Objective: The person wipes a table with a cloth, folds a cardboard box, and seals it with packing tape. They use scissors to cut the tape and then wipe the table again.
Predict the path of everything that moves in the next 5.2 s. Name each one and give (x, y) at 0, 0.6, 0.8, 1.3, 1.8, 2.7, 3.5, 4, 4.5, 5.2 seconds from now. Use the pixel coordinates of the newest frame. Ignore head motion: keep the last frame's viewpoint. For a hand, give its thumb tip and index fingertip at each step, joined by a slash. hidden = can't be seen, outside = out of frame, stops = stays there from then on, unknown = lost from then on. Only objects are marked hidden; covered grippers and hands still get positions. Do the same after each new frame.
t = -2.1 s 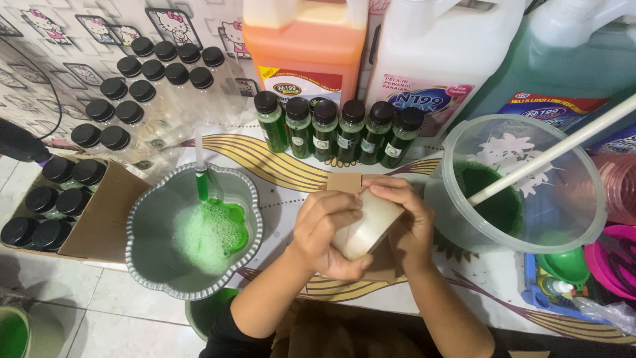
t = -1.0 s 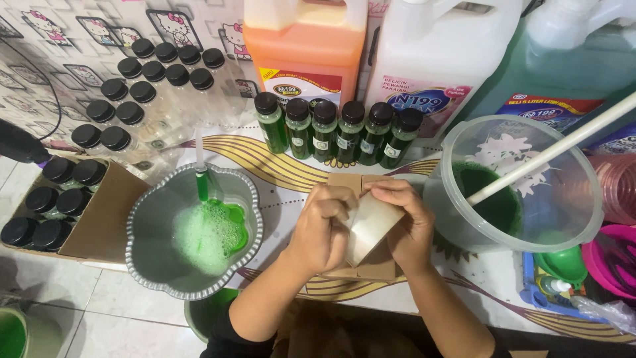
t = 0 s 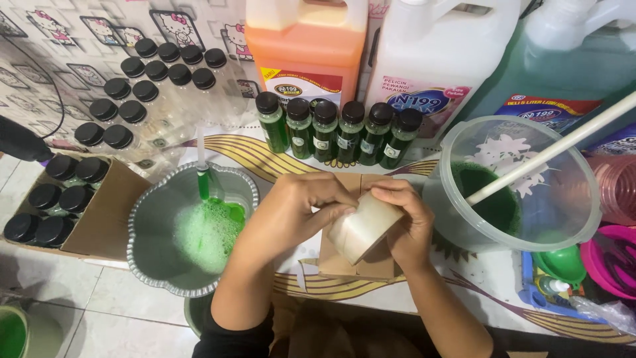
roll of clear packing tape: (365, 227) (367, 226) (367, 225) (370, 225) (376, 224) (377, 199) (398, 233) (400, 221) (438, 244) (435, 250)
left hand: (353, 209)/(356, 209) (360, 210)/(354, 206) (363, 208)/(351, 199) (363, 201)/(353, 205) (360, 200)/(361, 201) (363, 160)/(363, 164) (374, 173)/(371, 177) (374, 176)/(370, 179) (347, 195)/(349, 153) (359, 183)/(370, 167)
right hand: (370, 198)/(370, 190) (369, 199)/(371, 183) (368, 198)/(371, 183) (371, 194)/(370, 183) (375, 191)/(374, 180) (368, 247)/(381, 209) (393, 267)/(414, 271) (384, 192)/(384, 184) (434, 202)/(417, 215) (405, 217)/(406, 230)

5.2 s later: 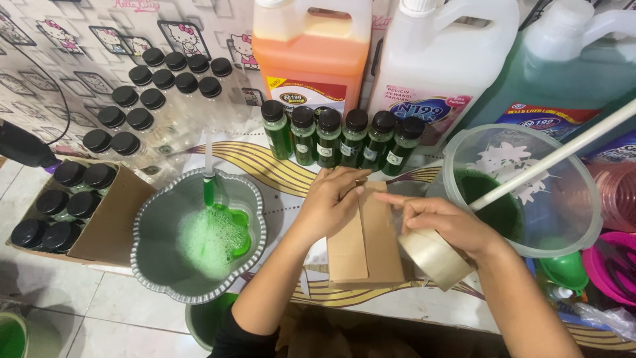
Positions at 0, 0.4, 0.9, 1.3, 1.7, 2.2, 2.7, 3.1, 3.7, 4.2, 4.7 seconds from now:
roll of clear packing tape: (435, 257) (458, 263) (411, 247) (426, 246) (465, 302) (443, 281) (460, 294) (443, 272) (448, 288) (450, 285) (455, 288)
left hand: (361, 190)/(371, 174) (358, 192)/(372, 181) (365, 234)/(371, 194) (390, 292)/(386, 200) (399, 265)/(371, 182) (361, 214)/(363, 181) (345, 219)/(332, 188) (340, 218)/(333, 191) (331, 213)/(332, 193) (387, 257)/(380, 213) (364, 235)/(358, 204)
right hand: (406, 224)/(406, 237) (434, 222)/(397, 213) (394, 197)/(389, 197) (422, 199)/(413, 206) (446, 249)/(412, 234) (427, 236)/(422, 249) (435, 241)/(430, 257) (424, 228)/(419, 237) (422, 244)/(427, 258) (422, 242)/(427, 256) (429, 243)/(433, 256)

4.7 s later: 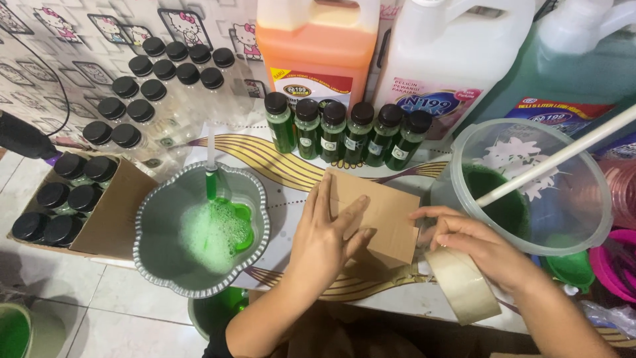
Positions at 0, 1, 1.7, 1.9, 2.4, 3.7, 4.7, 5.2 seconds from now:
roll of clear packing tape: (462, 284) (441, 243) (397, 220) (382, 214) (372, 208) (365, 207) (331, 230) (331, 222)
small closed cardboard box: (371, 220) (363, 221) (363, 219) (361, 221) (359, 220) (355, 226) stops
left hand: (370, 230)/(364, 199) (365, 227)/(367, 202) (336, 209)/(336, 207) (334, 206)/(328, 194) (321, 202)/(305, 185) (311, 184)/(307, 194) (307, 186)/(302, 194) (301, 181)/(297, 189)
right hand: (436, 239)/(440, 252) (396, 213)/(398, 232) (342, 202)/(344, 205) (337, 193)/(339, 197) (325, 189)/(331, 194) (325, 182)/(325, 198) (316, 168)/(323, 156) (365, 251)/(340, 225)

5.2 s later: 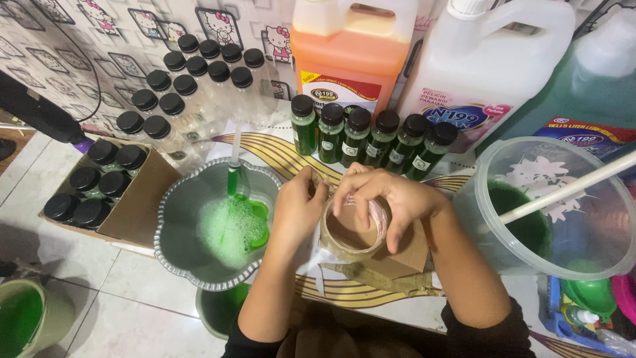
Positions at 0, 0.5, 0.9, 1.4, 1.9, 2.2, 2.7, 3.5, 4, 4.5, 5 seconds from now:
roll of clear packing tape: (355, 226) (353, 218) (361, 184) (365, 176) (375, 167) (363, 170) (374, 175) (383, 180) (389, 182) (383, 185) (381, 186)
left hand: (325, 184)/(320, 191) (321, 184)/(317, 194) (314, 188)/(314, 199) (328, 187)/(324, 191) (357, 208)/(325, 194) (351, 206)/(323, 198) (348, 209)/(325, 197) (348, 204)/(333, 191) (343, 200)/(334, 189) (339, 200)/(332, 189) (332, 183)/(333, 195)
right hand: (391, 258)/(366, 229) (374, 239)/(383, 225) (390, 170)/(390, 156) (391, 151)/(383, 151) (412, 140)/(393, 134) (372, 203)/(379, 130) (400, 188)/(393, 149) (408, 196)/(405, 163) (412, 204)/(419, 154) (406, 202)/(410, 158) (399, 212)/(413, 160)

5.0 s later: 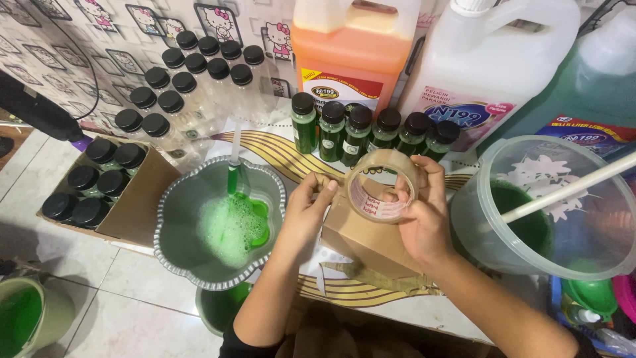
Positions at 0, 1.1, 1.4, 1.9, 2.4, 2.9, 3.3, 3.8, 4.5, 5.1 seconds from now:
roll of clear packing tape: (383, 186) (382, 196) (385, 200) (385, 200) (385, 199) (388, 201) (389, 204) (387, 206) (395, 212) (424, 231)
left hand: (333, 182)/(334, 195) (309, 182)/(305, 191) (316, 194)/(312, 201) (325, 200)/(321, 207) (327, 206)/(322, 187) (348, 224)/(325, 174) (343, 225)/(344, 185) (335, 224)/(342, 189) (332, 221)/(340, 182) (331, 224)/(351, 195)
right hand: (401, 211)/(415, 159) (398, 228)/(406, 179) (397, 226)/(407, 182) (395, 225)/(404, 181) (398, 224)/(406, 181) (400, 224)/(409, 179) (400, 224)/(404, 180) (387, 232)/(409, 195) (398, 227)/(414, 208) (433, 243)/(477, 235)

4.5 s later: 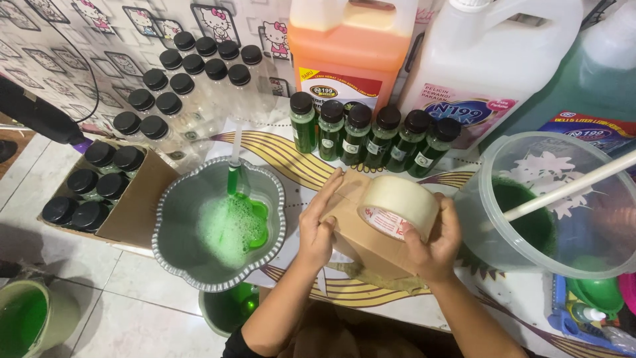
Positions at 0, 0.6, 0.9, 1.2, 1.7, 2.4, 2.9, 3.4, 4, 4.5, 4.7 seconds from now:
roll of clear packing tape: (397, 209) (427, 227) (429, 211) (430, 211) (426, 205) (421, 216) (435, 254) (427, 269) (416, 271) (410, 272) (405, 269)
small closed cardboard box: (375, 225) (375, 225) (380, 225) (377, 223) (366, 206) (365, 202) (366, 197) stops
left hand: (334, 218)/(341, 178) (333, 221)/(353, 191) (349, 242)/(360, 227) (428, 275)/(405, 242) (391, 263)/(396, 231) (398, 248)/(383, 231) (391, 234)/(387, 216) (392, 234)/(390, 219) (389, 234)/(378, 228) (383, 245)/(378, 222) (379, 247)/(382, 218)
right hand: (401, 224)/(417, 205) (436, 239)/(480, 230) (440, 221)/(474, 198) (448, 220)/(472, 203) (433, 215)/(463, 183) (416, 232)/(427, 186) (439, 262)/(431, 219) (445, 280)/(416, 223) (424, 295)/(397, 237) (418, 302)/(396, 243) (408, 300)/(395, 243)

